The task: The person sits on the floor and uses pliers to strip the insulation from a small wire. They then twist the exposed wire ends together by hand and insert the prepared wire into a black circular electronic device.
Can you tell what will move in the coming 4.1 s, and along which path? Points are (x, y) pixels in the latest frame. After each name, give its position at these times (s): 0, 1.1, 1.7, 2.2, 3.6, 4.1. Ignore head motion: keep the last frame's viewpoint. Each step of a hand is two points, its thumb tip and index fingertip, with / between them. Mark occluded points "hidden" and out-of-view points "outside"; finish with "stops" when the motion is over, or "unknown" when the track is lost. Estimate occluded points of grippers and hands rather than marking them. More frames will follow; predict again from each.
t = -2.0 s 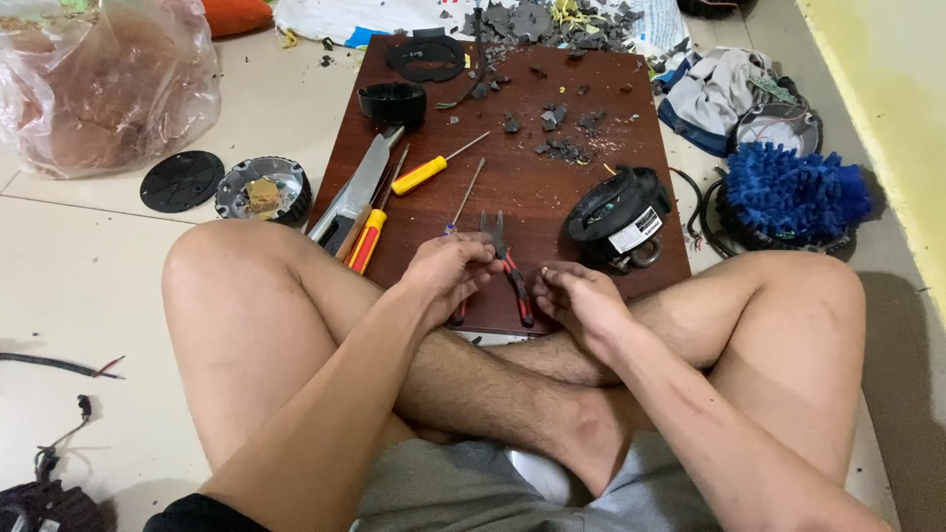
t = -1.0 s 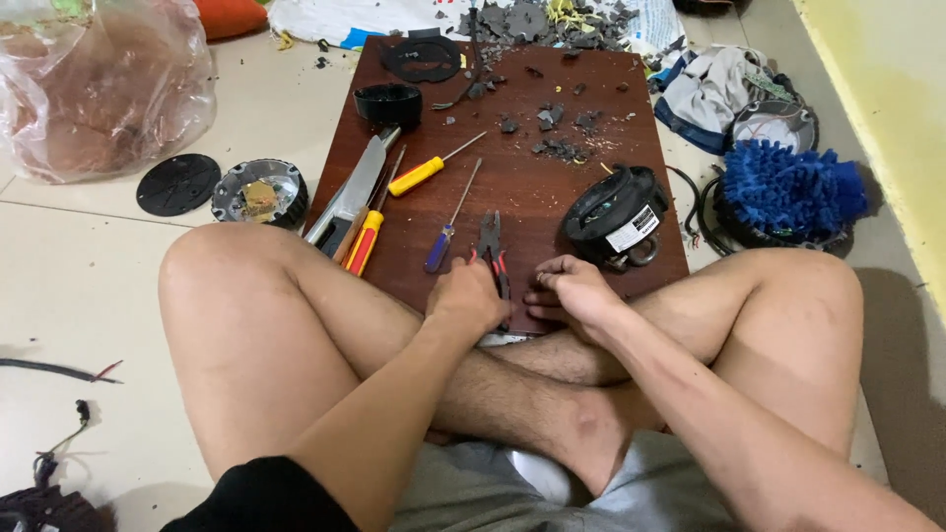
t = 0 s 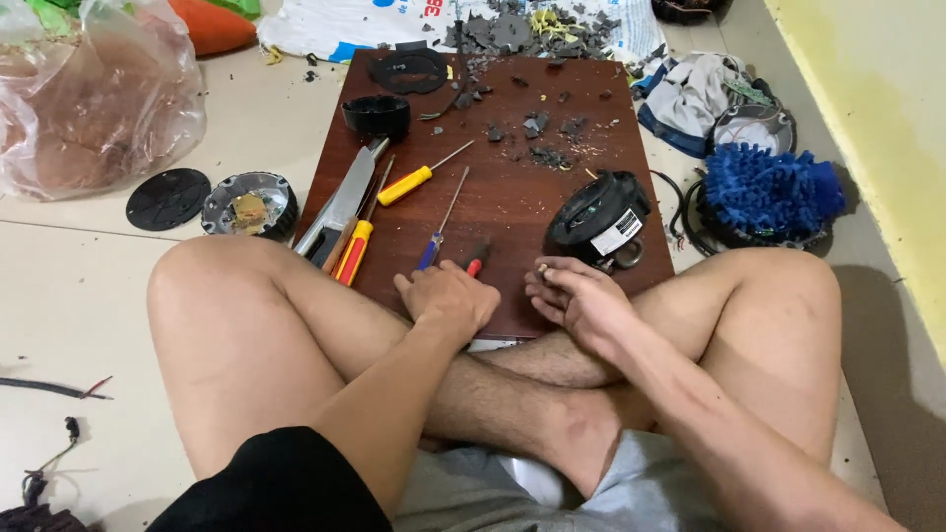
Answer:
red and black handled pliers: (471, 272) (466, 259) (489, 273) (489, 273) (490, 273) (482, 270)
small copper wire piece: (541, 269) (529, 270) (512, 283) (513, 286) (537, 266) (543, 261)
left hand: (464, 282)/(443, 277) (485, 265)/(468, 257) (505, 282)/(499, 279) (509, 291)/(507, 293) (504, 277)/(476, 269) (485, 281)/(465, 288)
right hand: (542, 273)/(535, 261) (531, 272)/(531, 266) (509, 286)/(507, 280) (518, 292)/(508, 293) (539, 274)/(535, 270) (543, 268)/(541, 264)

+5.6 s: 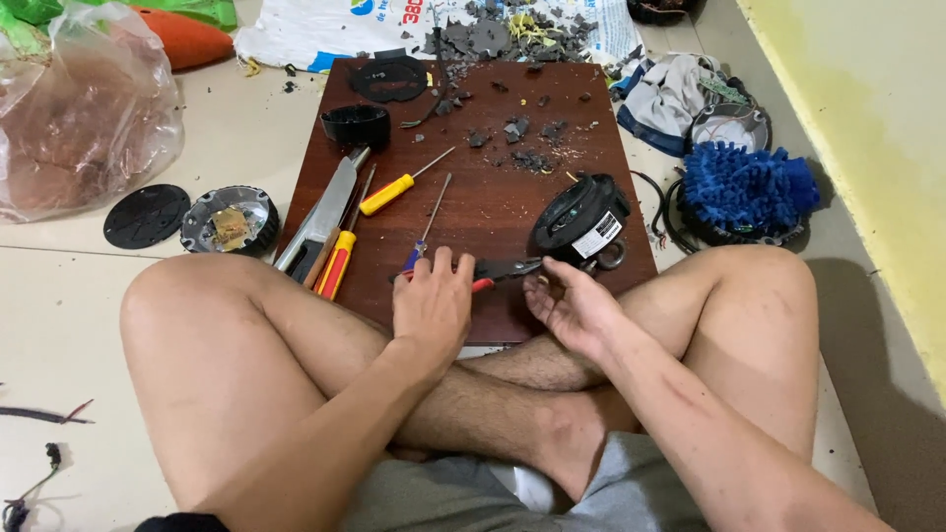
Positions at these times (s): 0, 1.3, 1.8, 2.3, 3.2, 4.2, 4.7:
small copper wire piece: (541, 262) (538, 264) (541, 263) (538, 270) (528, 276) (533, 273) (525, 281)
left hand: (458, 290)/(460, 275) (458, 313)/(462, 285) (456, 310)/(459, 260) (455, 302)/(458, 271) (463, 306)/(464, 261) stops
right hand: (548, 257)/(543, 273) (541, 269)/(540, 253) (546, 263)/(549, 252) (540, 268)/(545, 265) (528, 269)/(539, 271) (542, 266)/(532, 268) (520, 276)/(534, 265)

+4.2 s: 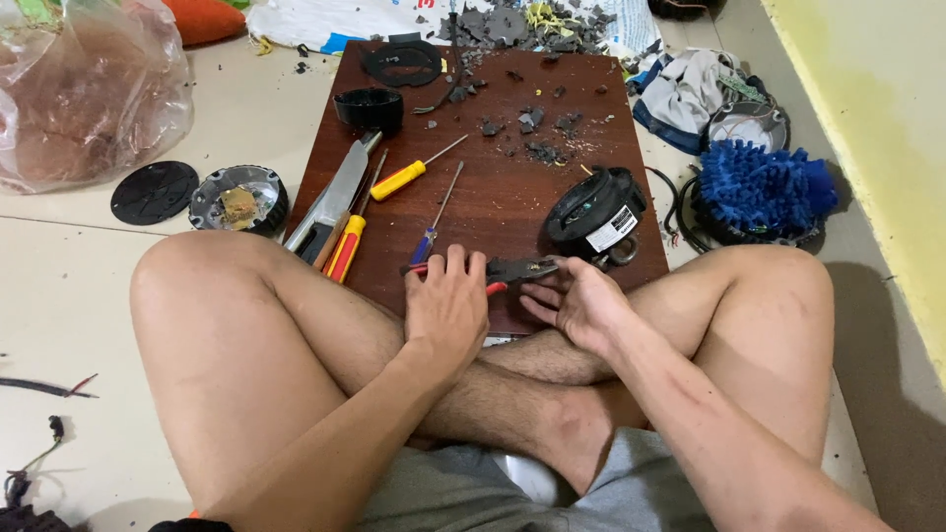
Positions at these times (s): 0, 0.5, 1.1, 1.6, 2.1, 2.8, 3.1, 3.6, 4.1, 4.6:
red and black handled pliers: (483, 275) (481, 279) (480, 254) (482, 260) (493, 259) (494, 267) (498, 261) (507, 264) (504, 265) (469, 254)
left hand: (477, 291)/(473, 273) (475, 297)/(477, 266) (485, 265)/(461, 259) (504, 278)/(485, 273) (505, 277)/(490, 268) (489, 279)/(481, 263) (477, 275)/(495, 234) (483, 288)/(509, 232) (481, 290)/(505, 238) (463, 279)/(457, 259)
right hand: (554, 258)/(544, 260) (532, 267)/(546, 256) (518, 279)/(509, 263) (454, 321)/(497, 269) (454, 316)/(494, 296) (561, 262)/(549, 266) (559, 268)/(549, 275) (563, 268)/(561, 279) (561, 268)/(562, 279) (563, 260)/(551, 253)

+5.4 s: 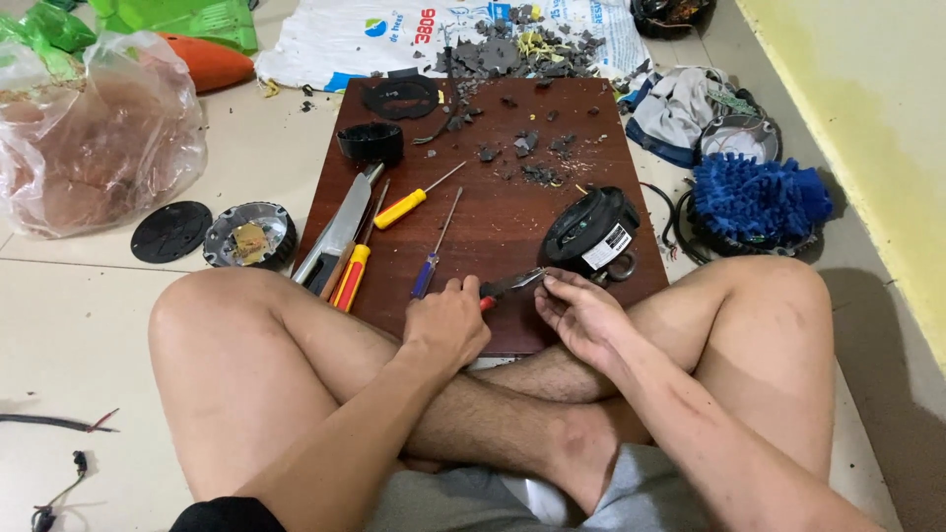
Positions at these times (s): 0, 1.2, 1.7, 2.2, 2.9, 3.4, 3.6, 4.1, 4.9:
red and black handled pliers: (479, 299) (478, 294) (472, 289) (486, 283) (487, 287) (505, 283) (495, 281) (495, 303) (488, 300)
small copper wire piece: (541, 273) (524, 294) (518, 279) hidden hidden hidden hidden (528, 281) (526, 285)
left hand: (467, 318)/(467, 302) (468, 305)/(468, 287) (468, 304)/(461, 287) (511, 298)/(508, 293) (502, 304)/(488, 300) (512, 304)/(496, 298) (502, 303)/(486, 297) (493, 316)/(485, 305) (486, 314)/(486, 297)
right hand: (546, 280)/(546, 270) (519, 290)/(536, 283) (542, 264)/(537, 279) (521, 311)/(511, 291) (465, 342)/(485, 313) (466, 330)/(467, 308) (448, 340)/(450, 300) (530, 282)/(535, 276) (524, 284)/(525, 285)

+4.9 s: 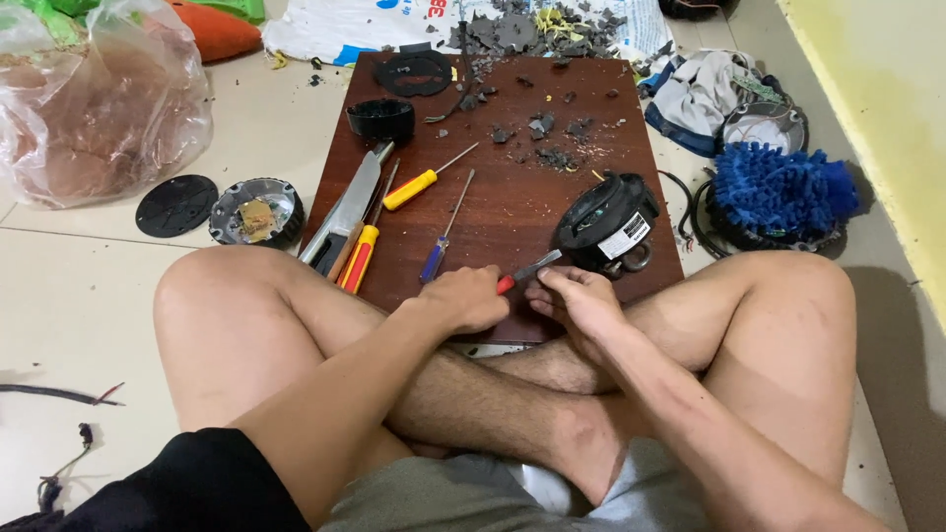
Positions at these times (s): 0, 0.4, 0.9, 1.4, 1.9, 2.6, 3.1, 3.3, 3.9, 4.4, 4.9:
red and black handled pliers: (500, 287) (469, 265) (453, 284) stops
small copper wire piece: (538, 272) (544, 268) (527, 278) (521, 287) stops
left hand: (497, 301)/(496, 283) (469, 278)/(458, 262) (502, 285)/(493, 264) (512, 291)/(519, 281) (506, 287)/(506, 274) (513, 291)/(522, 280) (519, 293)/(521, 292) (515, 282)/(518, 288) (515, 298)/(514, 294) (510, 286)/(518, 288) (510, 278)/(513, 282)
right hand: (536, 271)/(537, 272) (551, 268)/(549, 268) (534, 281)/(533, 276) (528, 290)/(525, 286) (531, 279)/(532, 272) (523, 290)/(526, 282) (524, 288)/(521, 283) (526, 283)/(522, 279) (527, 286)/(528, 280) (531, 292)/(524, 292) (535, 289)/(530, 288)

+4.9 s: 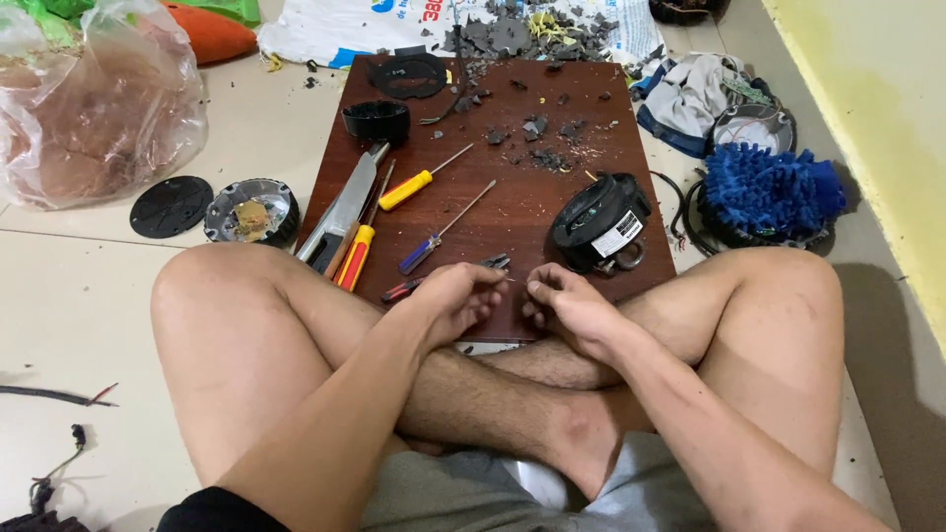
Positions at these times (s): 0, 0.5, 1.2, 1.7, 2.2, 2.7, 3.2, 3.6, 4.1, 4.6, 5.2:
left hand: (504, 276)/(507, 280) (494, 270)/(498, 280) (511, 300)/(509, 300) (515, 293)/(509, 279) (504, 288)/(508, 284) (501, 285)/(498, 273) (510, 285)/(511, 279) (511, 283)/(510, 284) (515, 293)/(511, 287) (509, 287)/(512, 283) (511, 292)/(514, 299)
right hand: (529, 286)/(524, 286) (535, 274)/(537, 272) (544, 261)/(545, 263) (521, 288)/(518, 299) (522, 285)/(516, 288) (518, 268)/(520, 269) (535, 260)/(523, 278) (534, 276)/(526, 279) (517, 279)/(515, 291) (522, 285)/(517, 296) (518, 305)/(519, 295)

